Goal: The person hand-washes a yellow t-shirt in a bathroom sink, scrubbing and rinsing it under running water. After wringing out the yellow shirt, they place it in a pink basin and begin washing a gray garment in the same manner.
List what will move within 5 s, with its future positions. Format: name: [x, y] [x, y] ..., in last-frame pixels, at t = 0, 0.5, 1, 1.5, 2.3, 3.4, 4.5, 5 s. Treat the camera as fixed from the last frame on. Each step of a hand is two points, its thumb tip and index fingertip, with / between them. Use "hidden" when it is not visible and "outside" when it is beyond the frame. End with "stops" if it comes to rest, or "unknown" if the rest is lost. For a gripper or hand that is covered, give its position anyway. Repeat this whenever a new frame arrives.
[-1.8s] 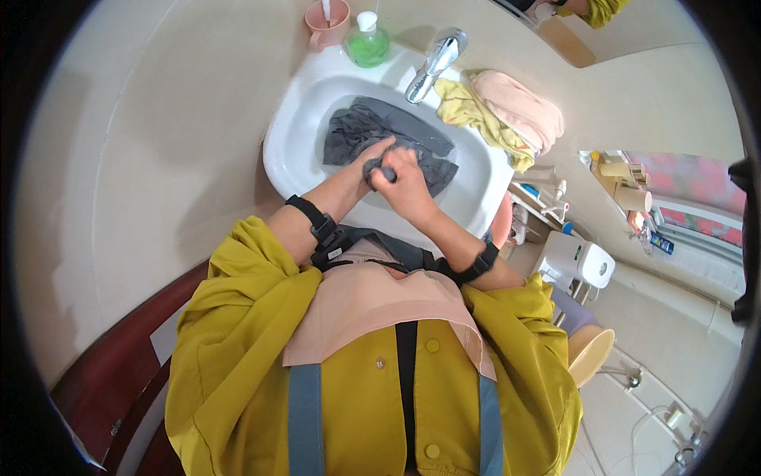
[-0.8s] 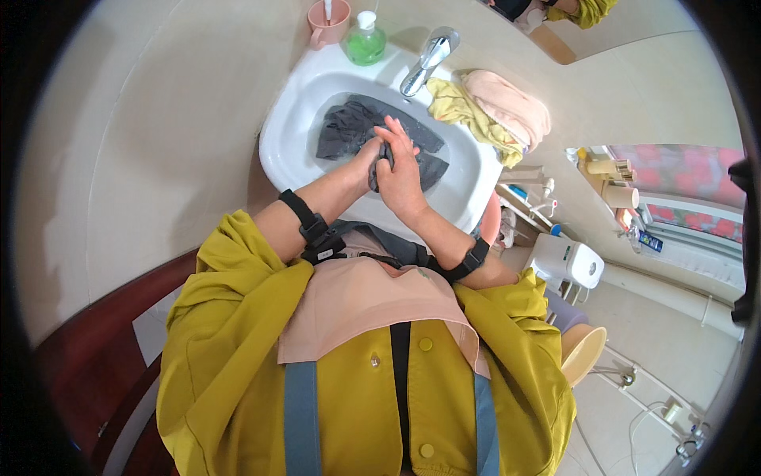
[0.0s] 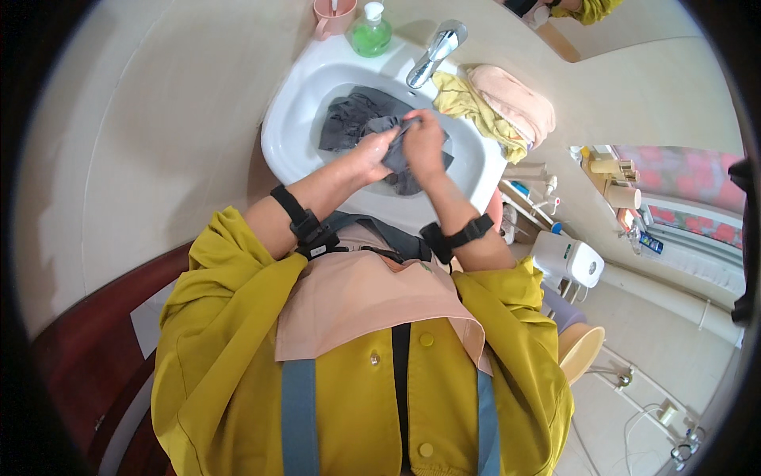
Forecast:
gray garment: [380, 129] [383, 128] [383, 128] [389, 140] [371, 138] [401, 143] [396, 144] [386, 144]
left hand: [398, 128]/[410, 131] [399, 122]/[419, 142] [395, 122]/[409, 145] [377, 123]/[386, 137] [331, 157]/[327, 164] [394, 125]/[384, 124] [390, 132]/[385, 147] [387, 149]/[377, 132]
right hand: [417, 127]/[412, 115] [411, 124]/[413, 117] [411, 120]/[421, 119] [420, 129]/[428, 133] [374, 179]/[376, 170] [434, 127]/[410, 124] [406, 142]/[401, 144] [408, 146]/[415, 143]

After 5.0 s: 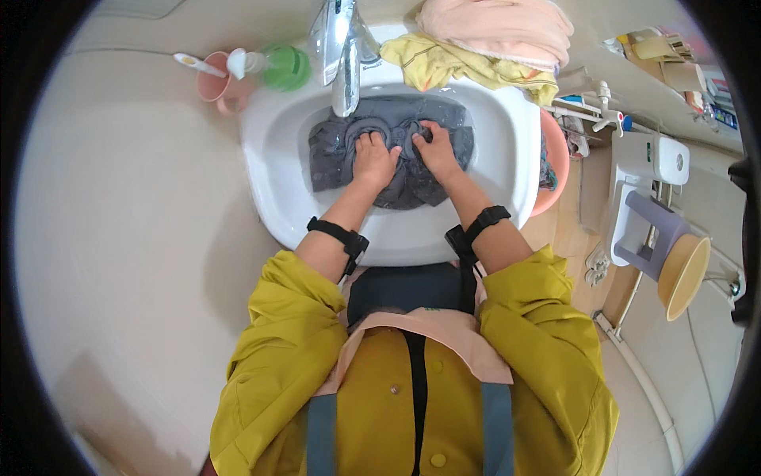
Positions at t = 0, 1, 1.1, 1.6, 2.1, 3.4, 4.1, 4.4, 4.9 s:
left hand: [396, 151]/[375, 138] [400, 131]/[385, 128] [381, 126]/[374, 130] [397, 135]/[396, 135] [403, 134]/[386, 123] [393, 145]/[382, 122] [377, 130]/[383, 126] [394, 144]/[367, 138] [384, 125]/[364, 121]
right hand: [416, 135]/[423, 123] [409, 120]/[401, 122] [391, 136]/[386, 140] [418, 109]/[416, 117] [420, 134]/[419, 123] [394, 134]/[403, 123] [396, 133]/[388, 121] [438, 108]/[438, 104] [428, 126]/[423, 114]

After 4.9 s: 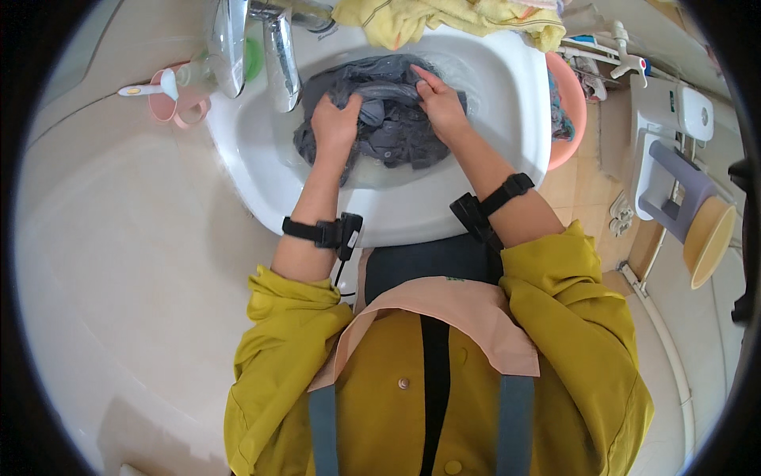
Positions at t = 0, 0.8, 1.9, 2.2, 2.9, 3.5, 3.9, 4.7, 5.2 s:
left hand: [361, 95]/[340, 93] [324, 97]/[326, 100] [381, 117]/[358, 96] [347, 138]/[336, 104] [326, 111]/[338, 104] [331, 124]/[330, 118] [382, 128]/[368, 109] [316, 110]/[340, 102] [324, 117]/[351, 119]
right hand: [415, 86]/[408, 72] [376, 128]/[355, 97] [394, 97]/[396, 85] [418, 85]/[398, 85] [346, 151]/[346, 113] [415, 84]/[410, 84] [391, 117]/[394, 91] [340, 135]/[345, 130] [385, 97]/[374, 93]

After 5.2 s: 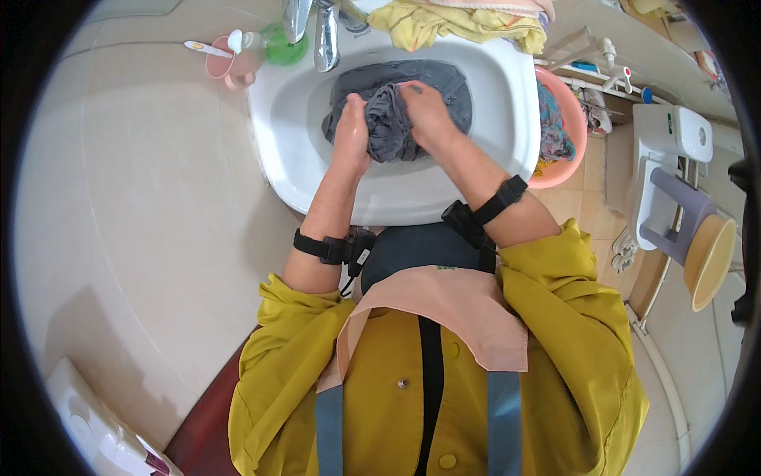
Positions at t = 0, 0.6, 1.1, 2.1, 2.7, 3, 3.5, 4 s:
left hand: [349, 96]/[371, 103] [364, 116]/[383, 125] [344, 100]/[361, 97] [364, 104]/[380, 99] [361, 124]/[371, 130] [353, 105]/[383, 111] [369, 99]/[385, 97] [369, 118]/[371, 127]
right hand: [400, 88]/[392, 86] [402, 88]/[398, 80] [426, 88]/[431, 73] [407, 93]/[419, 82] [415, 117]/[430, 103] [361, 158]/[357, 139] [400, 116]/[392, 103] [420, 117]/[426, 102]

